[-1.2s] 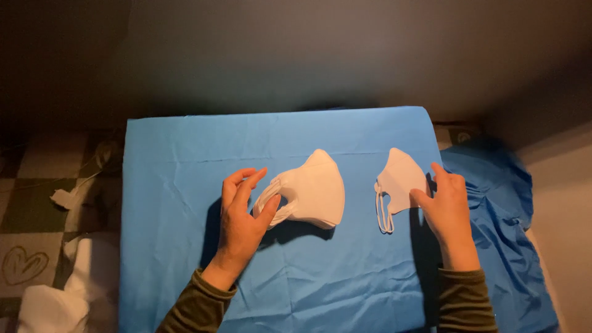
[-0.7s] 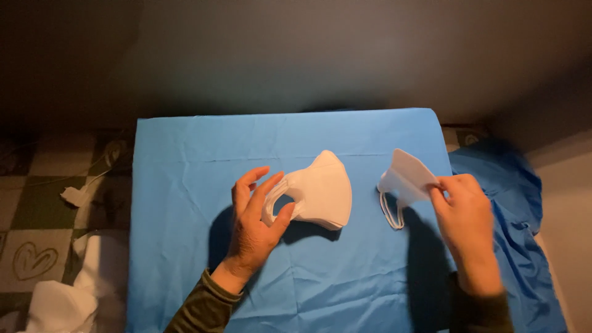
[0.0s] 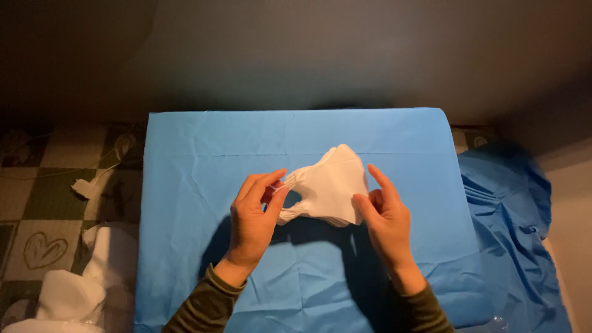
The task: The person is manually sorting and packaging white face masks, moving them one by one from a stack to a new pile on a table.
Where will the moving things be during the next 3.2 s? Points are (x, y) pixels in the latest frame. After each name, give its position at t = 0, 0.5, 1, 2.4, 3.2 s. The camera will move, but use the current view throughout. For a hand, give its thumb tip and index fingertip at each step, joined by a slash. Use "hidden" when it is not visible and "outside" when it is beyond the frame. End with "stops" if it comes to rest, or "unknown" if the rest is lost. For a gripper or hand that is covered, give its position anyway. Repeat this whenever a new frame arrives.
stack of white face masks: (324, 192) (324, 192) (326, 193) (326, 213) (320, 213)
left hand: (284, 189)/(282, 171) (307, 193)/(282, 158) (331, 187)/(311, 180) (328, 214)/(333, 195) (325, 222)/(323, 197)
right hand: (361, 195)/(373, 169) (341, 197)/(359, 174) (343, 201)/(356, 173) (343, 234)/(357, 184) (336, 234)/(354, 188)

